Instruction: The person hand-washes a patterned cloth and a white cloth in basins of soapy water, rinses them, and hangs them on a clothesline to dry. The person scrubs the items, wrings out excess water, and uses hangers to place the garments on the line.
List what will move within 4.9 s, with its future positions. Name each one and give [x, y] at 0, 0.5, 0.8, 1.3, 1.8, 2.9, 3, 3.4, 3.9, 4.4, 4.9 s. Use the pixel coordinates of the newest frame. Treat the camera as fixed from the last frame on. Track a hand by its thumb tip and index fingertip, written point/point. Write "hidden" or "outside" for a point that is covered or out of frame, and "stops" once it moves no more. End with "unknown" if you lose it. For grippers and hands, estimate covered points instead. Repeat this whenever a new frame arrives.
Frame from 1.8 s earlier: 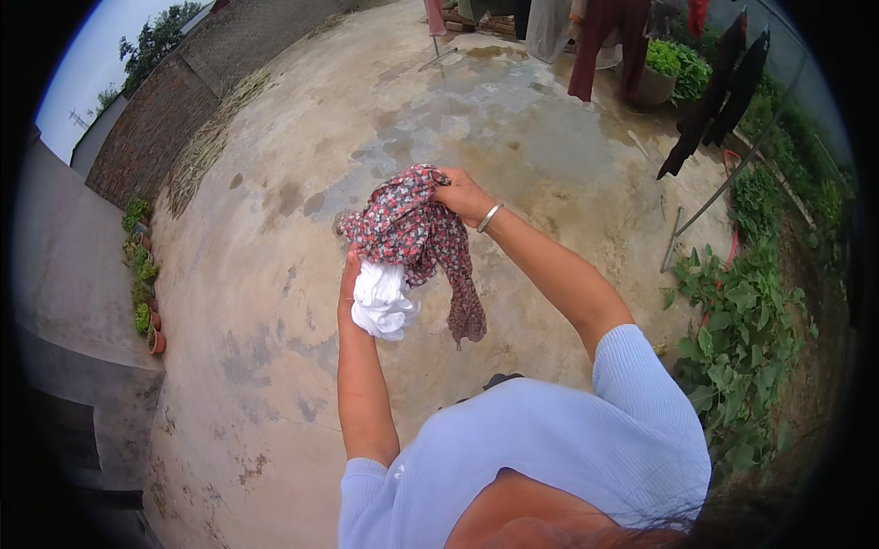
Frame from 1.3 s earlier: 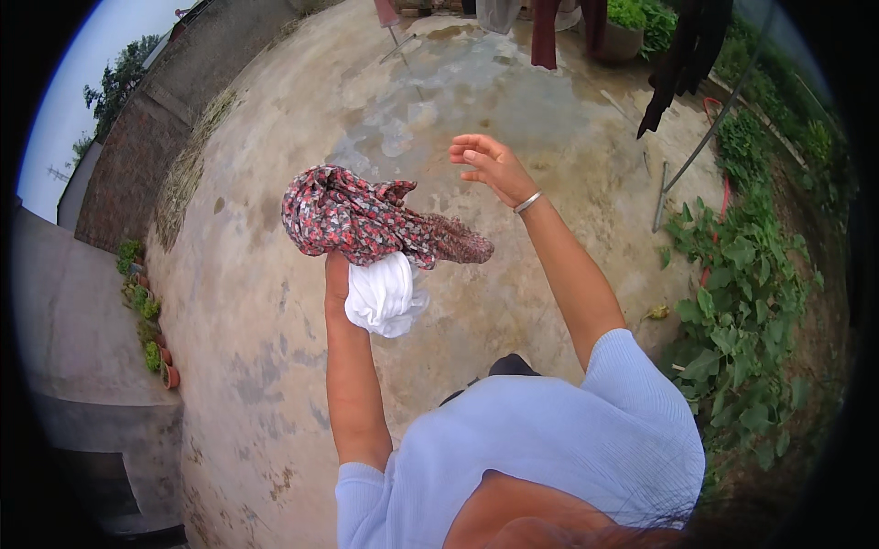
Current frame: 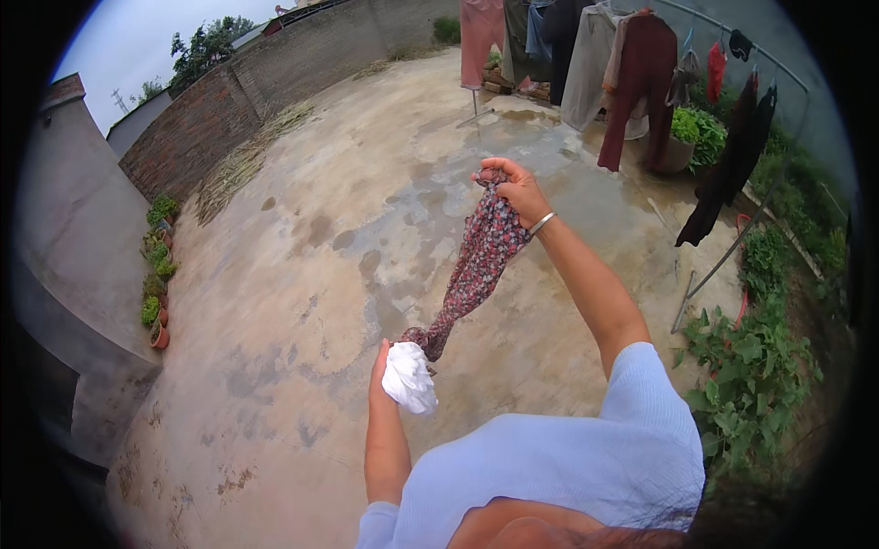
floral patterned camisole: [478, 261] [589, 245] [653, 226] [648, 206] [609, 142] [697, 84] [698, 75] [673, 60] [674, 59] [712, 63] [723, 64]
white top: [409, 377] [518, 280] [567, 249] [552, 229] [511, 179] [585, 115] [590, 108] [611, 95] [623, 74] [663, 79] [680, 88]
left hand: [383, 337]/[408, 343] [527, 227]/[528, 222] [577, 207]/[575, 211] [546, 182]/[547, 185] [512, 135]/[512, 142] [577, 74]/[579, 89] [584, 69]/[588, 85] [602, 50]/[613, 65] [629, 49]/[636, 52] [668, 57]/[671, 56] [686, 61]/[684, 61]
right hand: [498, 192]/[481, 167] [541, 213]/[520, 183] [604, 194]/[587, 170] [653, 181]/[649, 172] [667, 132]/[659, 145] [706, 93]/[702, 83] [709, 87]/[706, 76] [709, 84]/[708, 79] [699, 77]/[701, 75] [696, 67]/[697, 63] [694, 61]/[693, 53]

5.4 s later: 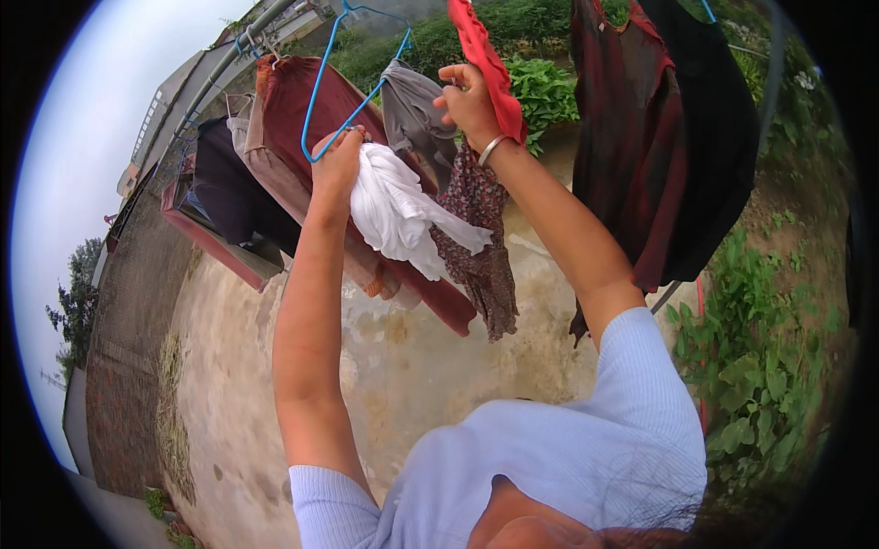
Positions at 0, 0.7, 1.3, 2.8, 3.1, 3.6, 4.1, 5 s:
floral patterned camisole: [478, 240] [435, 238] [428, 225] [424, 203] [549, 293] stops
white top: [396, 209] [315, 225] [309, 228] [356, 216] [361, 220] [340, 278] [375, 468] [691, 450]
blue plastic hanger: [350, 75] [341, 71] [332, 70] [288, 103] [327, 68] stops
gray bra: [415, 117] [415, 117] [415, 117] [258, 12] [467, 320] [638, 446] [486, 482] [770, 352]
left hand: [357, 129]/[364, 131] [294, 146]/[307, 160] [295, 152]/[303, 163] [324, 136]/[333, 145] [331, 140]/[338, 154] [323, 197]/[333, 203] [407, 460]/[409, 353] [767, 397]/[769, 369]
right hand: [446, 94]/[439, 79] [461, 71]/[460, 64] [457, 54]/[454, 46] outside [492, 266]/[460, 194] [674, 460]/[687, 443] [469, 473]/[445, 426] [817, 295]/[831, 263]

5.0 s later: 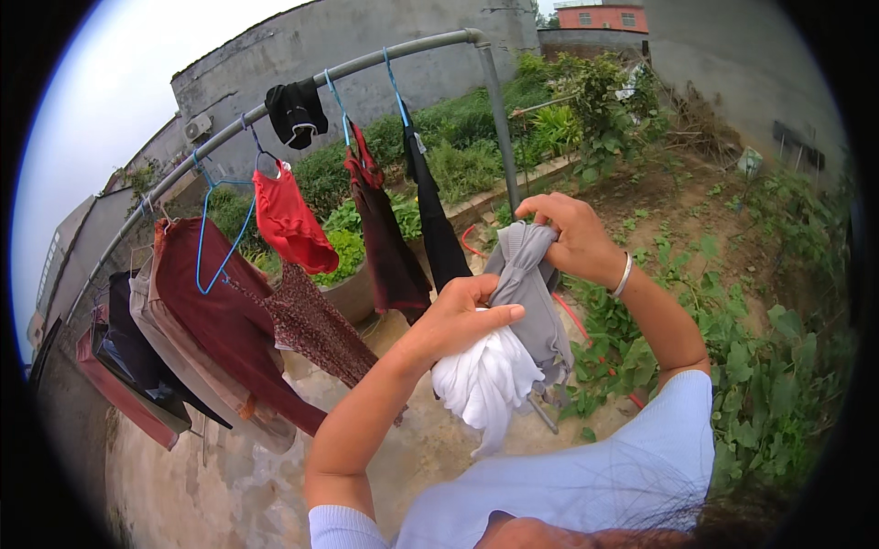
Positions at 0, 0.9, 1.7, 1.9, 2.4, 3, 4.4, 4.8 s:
white top: [486, 377] [505, 317] [365, 283] [332, 288] [291, 285] [334, 281] [386, 276] [366, 365]
gray bra: [529, 295] [535, 193] [514, 243] [379, 265] [418, 239] [378, 199] [382, 192] [229, 319]
dark red and black top with hanger: [385, 233] [385, 233] [385, 233] [359, 200] [346, 241] [358, 241] [385, 238] [378, 316]
left hand: [516, 313]/[516, 300] [516, 260]/[511, 229] [369, 202]/[338, 189] [336, 206]/[316, 223] [285, 209]/[271, 220] [328, 211]/[307, 226] [367, 210]/[349, 227] [305, 339]/[309, 337]
right hand: [533, 237]/[527, 211] [546, 154]/[524, 152] [510, 210]/[498, 180] [354, 245]/[354, 215] [378, 230]/[382, 209] [323, 178]/[326, 185] [349, 142]/[348, 141] [377, 123]/[373, 119]

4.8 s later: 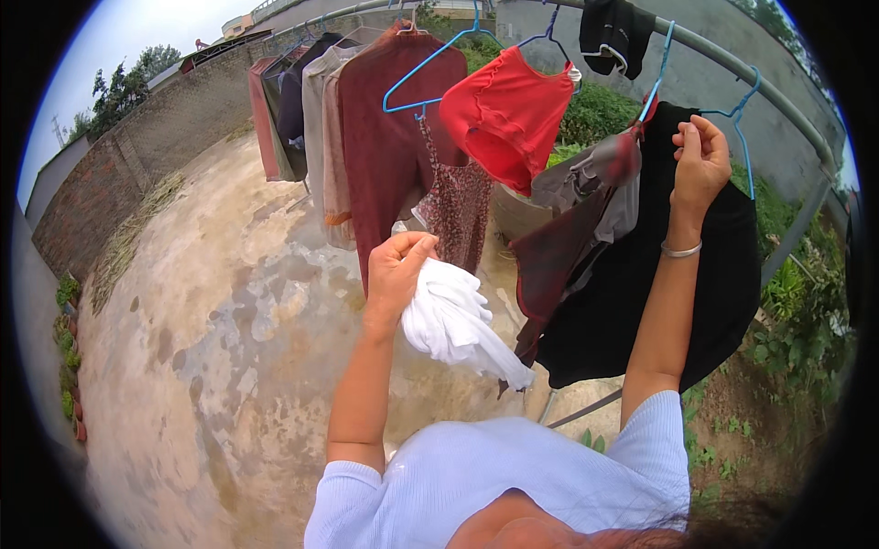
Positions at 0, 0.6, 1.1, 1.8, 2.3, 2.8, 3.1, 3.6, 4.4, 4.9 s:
floral patterned camisole: [457, 213] [457, 213] [441, 238] [432, 218] [437, 256] [435, 275] [431, 268] [398, 254] [370, 245] [371, 238]
white top: [449, 318] [261, 350] [262, 354] [249, 367] [241, 365] [235, 346] [238, 341] [242, 223] [292, 90] [300, 131]
blue plastic hanger: [437, 66] [437, 66] [488, 74] [482, 56] [509, 139] [518, 148] [506, 114] [452, 100] [429, 103] [400, 95]
left hand: [426, 242]/[433, 243] [234, 330]/[249, 324] [234, 336]/[256, 329] [223, 354]/[238, 345] [215, 351]/[229, 341] [206, 332]/[224, 318] [198, 331]/[215, 314] [211, 194]/[234, 185] [177, 64]/[170, 75] [229, 134]/[216, 149]
right hand: [688, 124]/[688, 116] [378, 103]/[384, 86] [469, 19]/[493, 26] outside [478, 44]/[493, 48] [483, 58]/[499, 61] [479, 44]/[494, 48] [425, 32]/[441, 41] [382, 25]/[383, 27] outside/[362, 4]

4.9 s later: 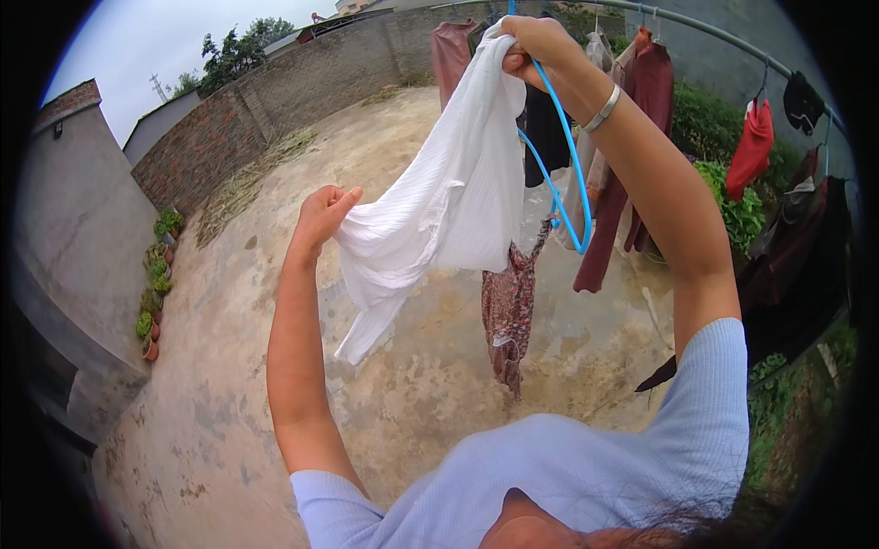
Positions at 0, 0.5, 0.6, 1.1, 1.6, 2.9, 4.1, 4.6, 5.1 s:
floral patterned camisole: [508, 313] [526, 321] [529, 319] [569, 323] [561, 318] [522, 346] [566, 307] [495, 358] [505, 313]
white top: [439, 206] [497, 178] [512, 173] [515, 220] [493, 212] [417, 264] [458, 178] [415, 193] [386, 199]
blue plastic hanger: [556, 151] [520, 141] [545, 138] [615, 149] [601, 144] [497, 155] [468, 25] hidden hidden
left hand: [360, 193]/[348, 205] [502, 139]/[487, 141] [509, 137]/[496, 143] [481, 198]/[485, 176] [426, 197]/[420, 182] [325, 194]/[316, 186] [351, 46]/[340, 68] outside/[244, 6] unknown
right hand: [502, 27]/[498, 37] [474, 7]/[471, 17] [503, 5]/[501, 14] [556, 27]/[555, 32] [549, 42]/[550, 50] [559, 108]/[529, 106] [577, 13]/outside [541, 131]/[550, 141] [541, 110]/[530, 118]

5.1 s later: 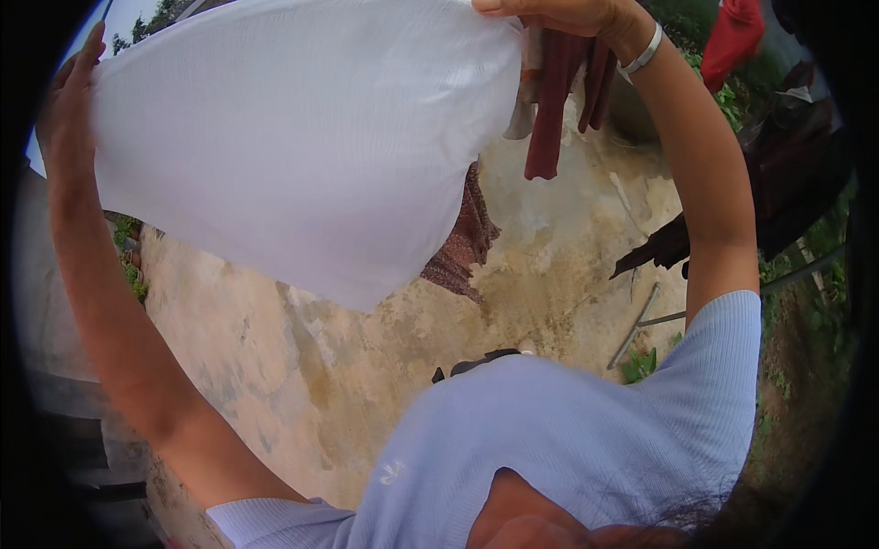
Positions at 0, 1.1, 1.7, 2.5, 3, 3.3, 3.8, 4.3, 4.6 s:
floral patterned camisole: [464, 247] [415, 312] [444, 336] [443, 298] [497, 319] [480, 318] [478, 319] [448, 309] [465, 334]
white top: [302, 144] [329, 91] [327, 94] [393, 78] [477, 89] [461, 86] [460, 86] [477, 81] [467, 91]
right hand: [478, 5]/[466, 16] outside outside outside outside outside outside outside unknown

